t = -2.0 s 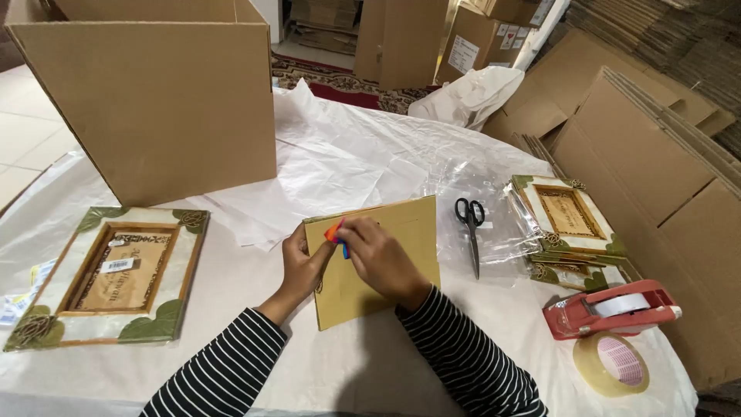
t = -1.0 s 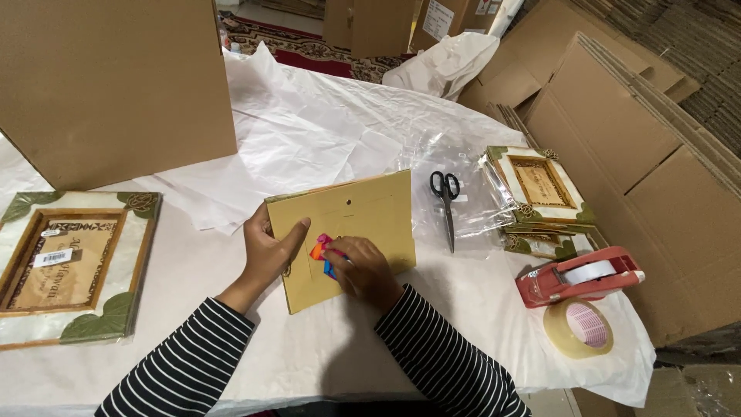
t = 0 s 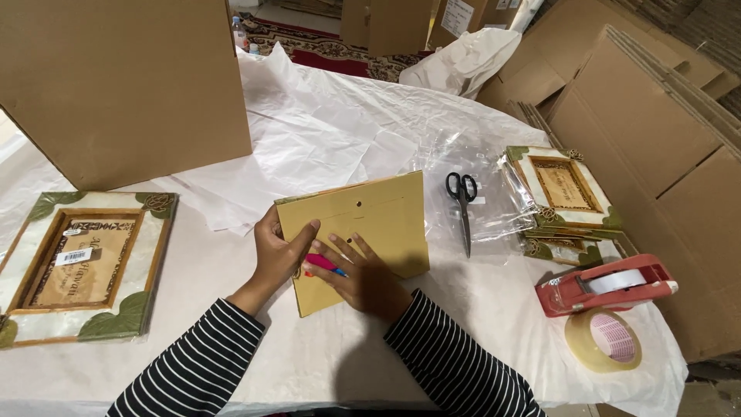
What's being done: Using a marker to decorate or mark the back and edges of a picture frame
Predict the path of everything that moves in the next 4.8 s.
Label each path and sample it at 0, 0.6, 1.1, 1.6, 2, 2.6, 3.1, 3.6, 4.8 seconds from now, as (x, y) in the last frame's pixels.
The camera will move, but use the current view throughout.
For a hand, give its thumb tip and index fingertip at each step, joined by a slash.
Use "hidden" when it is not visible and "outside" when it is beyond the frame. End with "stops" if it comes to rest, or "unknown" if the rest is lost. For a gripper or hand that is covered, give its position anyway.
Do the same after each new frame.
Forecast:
small multicolored floral cloth: (321, 265) (336, 246) (371, 221) (389, 210) (392, 207) (379, 202) (387, 205) (406, 196) (388, 195)
right hand: (327, 278)/(305, 266) (334, 272)/(324, 245) (363, 240)/(366, 208) (368, 235)/(386, 192) (368, 235)/(391, 191) (356, 250)/(371, 202) (369, 245)/(372, 208) (368, 242)/(386, 197) (356, 253)/(366, 209)

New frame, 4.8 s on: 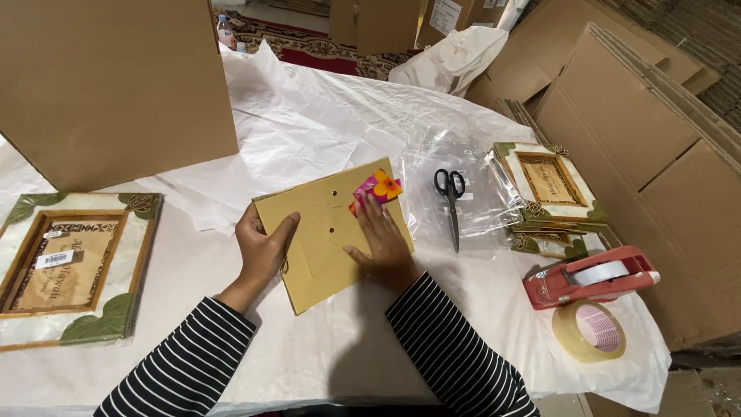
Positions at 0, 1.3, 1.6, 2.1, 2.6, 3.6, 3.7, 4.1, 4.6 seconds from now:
green and white picture frame with tan back: (332, 232) (333, 233) (331, 234) (332, 234) (336, 233) (343, 237) stops
small multicolored floral cloth: (375, 191) (342, 224) (359, 210) (345, 215) (316, 242) (342, 249) (339, 247) (343, 283) (348, 260)
left hand: (298, 214)/(283, 206) (296, 212)/(282, 202) (294, 213)/(281, 203) (295, 212)/(281, 202) (295, 215)/(282, 201) (303, 233)/(295, 203) (302, 232)/(296, 204) (307, 241)/(303, 213) (306, 243)/(302, 216)
right hand: (344, 249)/(354, 205) (348, 244)/(334, 219) (369, 229)/(353, 206) (326, 265)/(332, 218) (307, 300)/(301, 252) (339, 271)/(338, 260) (343, 260)/(338, 247) (341, 284)/(335, 266) (341, 271)/(342, 255)

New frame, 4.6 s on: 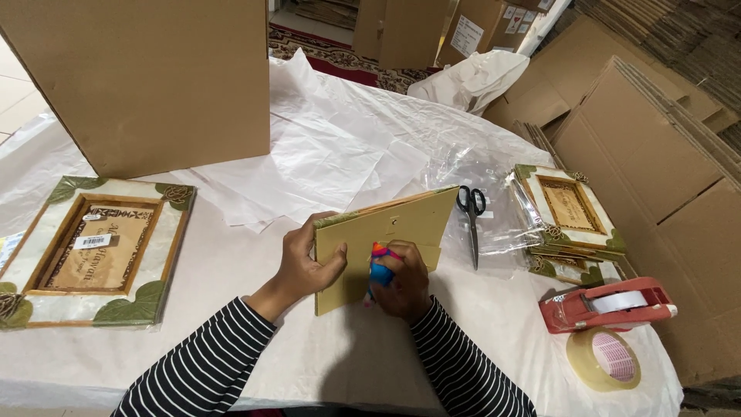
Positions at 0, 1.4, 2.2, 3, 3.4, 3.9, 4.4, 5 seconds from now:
small multicolored floral cloth: (380, 266) (354, 255) (354, 253) (351, 247) (346, 275) (341, 284) (348, 277) (358, 276)
left hand: (342, 246)/(342, 219) (346, 246)/(342, 213) (352, 257)/(347, 219) (350, 254)/(347, 218) (346, 249)/(345, 219) (346, 244)/(340, 219) (347, 238)/(342, 212) (335, 219)/(328, 206)
right hand: (372, 276)/(374, 260) (357, 275)/(349, 258) (355, 276)/(355, 268) (354, 272)/(347, 258) (345, 288)/(346, 285) (341, 295)/(343, 294) (344, 292)/(347, 285) (361, 275)/(363, 269)

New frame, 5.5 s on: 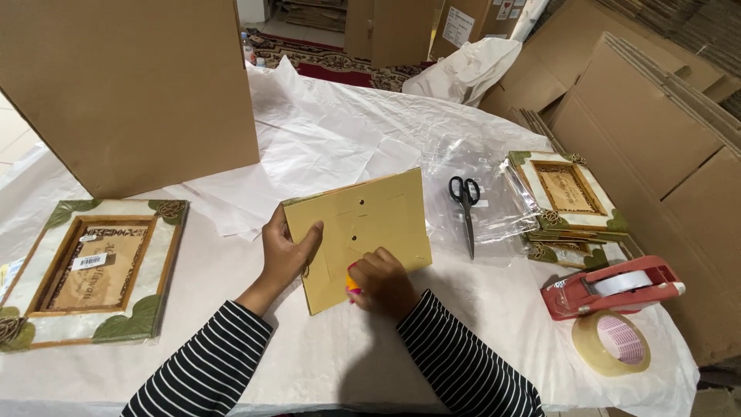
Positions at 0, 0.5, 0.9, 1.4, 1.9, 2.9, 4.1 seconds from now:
small multicolored floral cloth: (352, 284) (385, 242) (370, 251) (420, 248) (421, 247) (416, 251) (411, 237)
right hand: (351, 284)/(358, 282) (383, 250)/(384, 244) (368, 260)/(367, 259) (416, 242)/(427, 247) (422, 251)/(429, 249) (411, 257)/(411, 239) (404, 235)/(411, 228)

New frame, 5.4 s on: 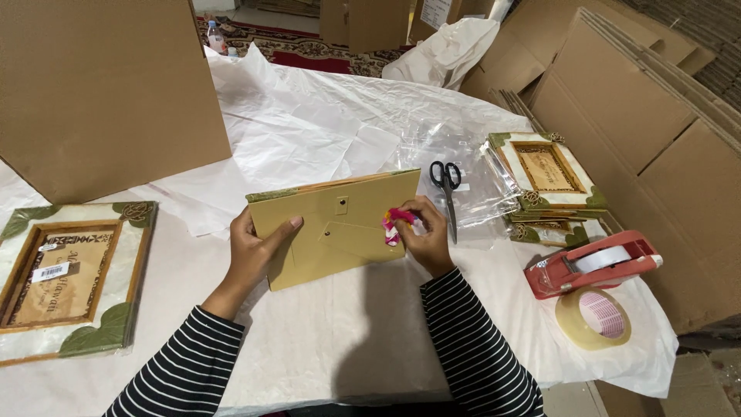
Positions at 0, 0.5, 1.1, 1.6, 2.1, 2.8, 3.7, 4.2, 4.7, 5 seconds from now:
green and white picture frame with tan back: (335, 228) (337, 230) (340, 232) (334, 229) (331, 226) (335, 229) (338, 230) (343, 228) (354, 237) (350, 206)
small multicolored floral cloth: (397, 224) (406, 217) (402, 222) (399, 224) (397, 226) (397, 224) (405, 218) (432, 206) (442, 197) (449, 198)
left hand: (304, 220)/(288, 215) (302, 222)/(286, 213) (306, 227)/(291, 220) (301, 217)/(286, 213) (299, 216)/(283, 209) (302, 221)/(286, 217) (305, 225)/(290, 222) (314, 240)/(298, 239) (350, 301)/(357, 304) (332, 260)/(342, 262)
right hand: (391, 220)/(400, 210) (404, 210)/(416, 206) (397, 215)/(408, 211) (391, 221)/(397, 212) (385, 227)/(390, 215) (389, 216)/(399, 212) (393, 213)/(406, 210) (420, 201)/(433, 203) (461, 189)/(427, 183) (437, 203)/(439, 191)

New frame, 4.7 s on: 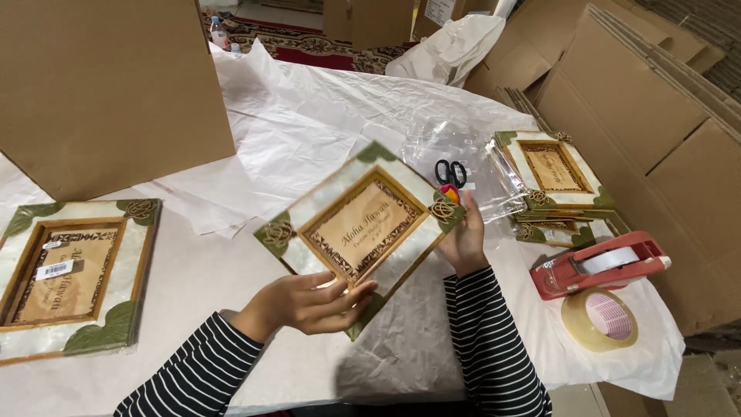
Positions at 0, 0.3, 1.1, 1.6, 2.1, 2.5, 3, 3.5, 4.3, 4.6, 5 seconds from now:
green and white picture frame with tan back: (360, 235) (355, 204) (342, 183) (320, 202) (320, 203) (335, 207) (336, 211) (351, 215) stops
small multicolored floral cloth: (448, 195) (455, 196) (443, 210) (404, 223) (409, 220) (398, 220) (394, 226) (403, 219) (400, 223) (402, 221) (401, 227)
left hand: (357, 300)/(363, 303) (337, 258)/(348, 260) (280, 208)/(251, 161) (265, 195)/(229, 166) (271, 196)/(230, 172) (289, 207)/(251, 176) (291, 200)/(282, 183) (296, 207)/(290, 198) (292, 201)/(289, 189) stops
right hand: (468, 187)/(433, 180) (443, 200)/(445, 188) (419, 201)/(436, 203) (380, 231)/(395, 228) (417, 213)/(413, 212) (391, 216)/(394, 209) (385, 220)/(387, 215) (400, 215)/(403, 210) (397, 218)/(400, 211) (401, 214)/(406, 208) (396, 221)/(402, 217)

